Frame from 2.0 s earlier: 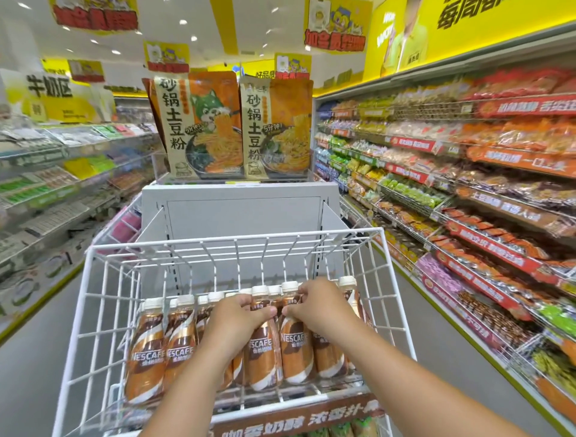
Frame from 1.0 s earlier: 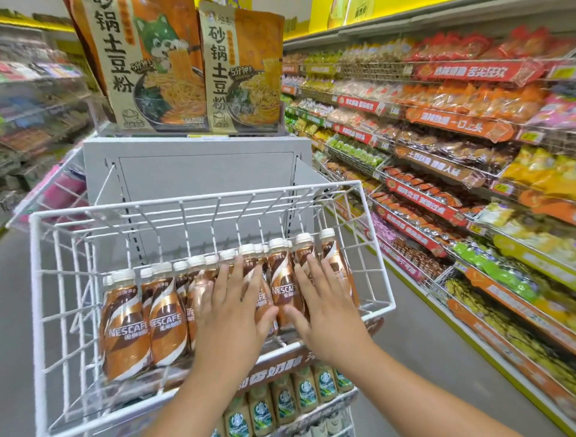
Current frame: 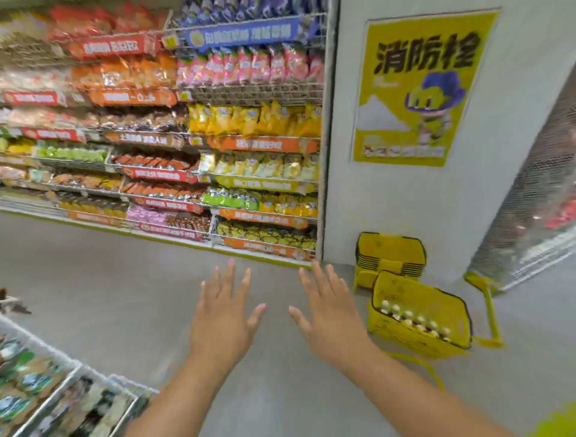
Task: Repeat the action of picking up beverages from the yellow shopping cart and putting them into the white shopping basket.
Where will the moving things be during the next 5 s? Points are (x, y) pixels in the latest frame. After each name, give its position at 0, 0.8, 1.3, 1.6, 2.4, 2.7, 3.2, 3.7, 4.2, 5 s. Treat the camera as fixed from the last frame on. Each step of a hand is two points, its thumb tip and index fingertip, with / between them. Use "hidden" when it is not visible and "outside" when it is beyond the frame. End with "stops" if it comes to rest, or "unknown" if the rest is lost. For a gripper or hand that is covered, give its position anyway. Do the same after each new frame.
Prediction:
Nescafe coffee bottle: hidden hidden hidden (430, 329) (430, 329) (430, 329) (429, 323) (441, 289) (468, 204) (480, 166)
Nescafe coffee bottle: hidden hidden hidden (443, 332) (443, 332) (439, 330) (442, 327) (457, 292) (489, 211) (517, 161)
left hand: (270, 303)/(251, 278) (427, 257)/(419, 233) (459, 251)/(453, 234) (459, 270)/(450, 256) (435, 330)/(430, 318) (432, 331)/(431, 325) (435, 326)/(432, 322) (447, 291)/(442, 286) (473, 204)/(469, 199) (478, 158)/(473, 153)
right hand: (298, 303)/(312, 263) (455, 271)/(475, 252) (479, 260)/(493, 248) (479, 274)/(483, 264) (440, 330)/(440, 322) (443, 336)/(439, 329) (443, 329)/(442, 326) (453, 293)/(457, 290) (487, 212)/(492, 206) (506, 155)/(508, 146)

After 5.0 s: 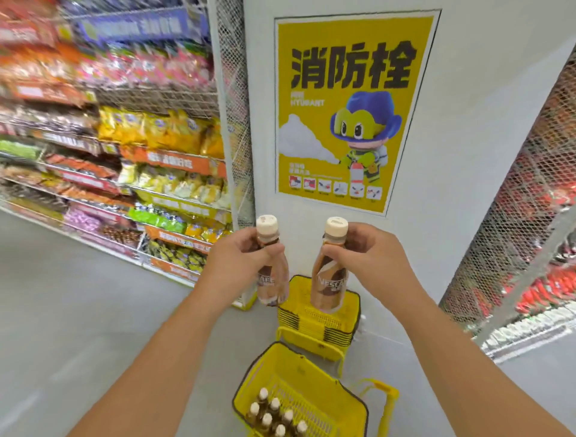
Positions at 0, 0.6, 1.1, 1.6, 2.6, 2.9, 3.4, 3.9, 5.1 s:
Nescafe coffee bottle: (271, 266) outside hidden hidden hidden hidden hidden hidden hidden
Nescafe coffee bottle: (330, 268) outside hidden hidden hidden hidden hidden hidden hidden
left hand: (274, 248)/(272, 237) outside unknown
right hand: (321, 252)/(324, 235) outside unknown

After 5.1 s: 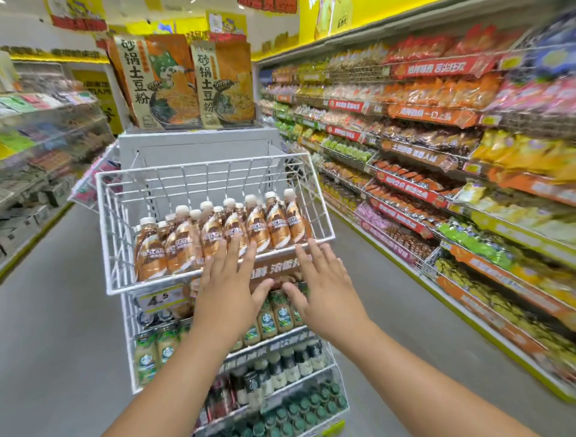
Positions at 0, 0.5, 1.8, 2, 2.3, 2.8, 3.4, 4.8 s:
left hand: (271, 275)/(252, 236) (448, 340)/(423, 281) outside outside outside outside outside outside
right hand: (286, 280)/(299, 241) (484, 349)/(501, 299) outside outside unknown

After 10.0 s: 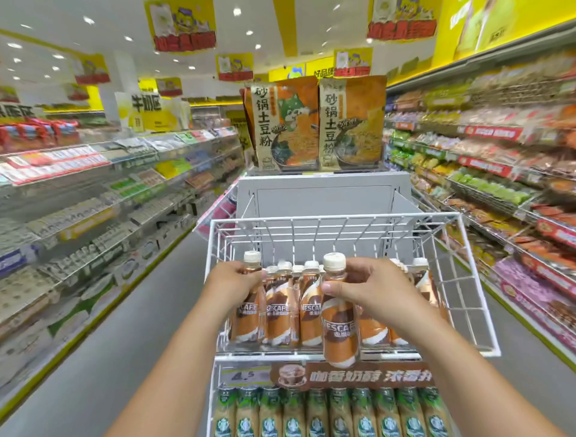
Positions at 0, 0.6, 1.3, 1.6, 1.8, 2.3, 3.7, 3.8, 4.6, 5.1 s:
Nescafe coffee bottle: (248, 304) (256, 308) (260, 294) stops
Nescafe coffee bottle: (338, 315) (337, 317) (318, 313) (291, 304) (275, 303) (234, 300) (227, 308) stops
left hand: (266, 269)/(255, 273) (271, 276)/(258, 282) (246, 300)/(232, 262) (238, 312)/(220, 268) (234, 312)/(216, 268) (221, 314)/(205, 270) (224, 323)/(208, 280) (223, 323)/(207, 281) (219, 328)/(209, 284) (216, 364)/(200, 313)
right hand: (321, 283)/(323, 268) (319, 289)/(318, 276) (301, 282)/(302, 272) (276, 271)/(278, 263) (258, 273)/(259, 263) (218, 272)/(230, 263) (225, 325)/(224, 278) (223, 325)/(223, 278) (243, 322)/(259, 280) (305, 367)/(328, 311)

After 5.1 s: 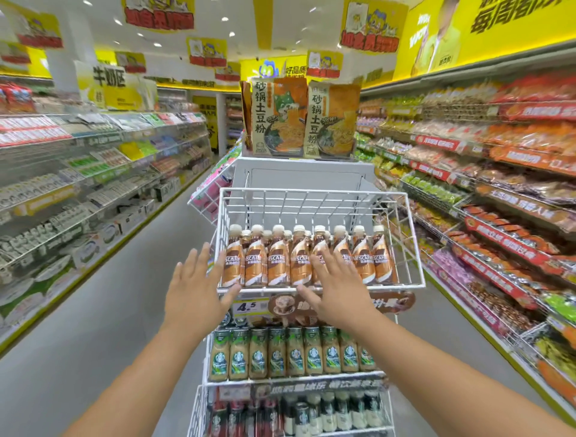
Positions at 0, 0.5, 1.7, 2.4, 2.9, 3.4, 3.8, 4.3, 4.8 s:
left hand: (238, 285)/(222, 253) (330, 422)/(297, 349) unknown
right hand: (302, 286)/(316, 254) (441, 434)/(448, 364) unknown

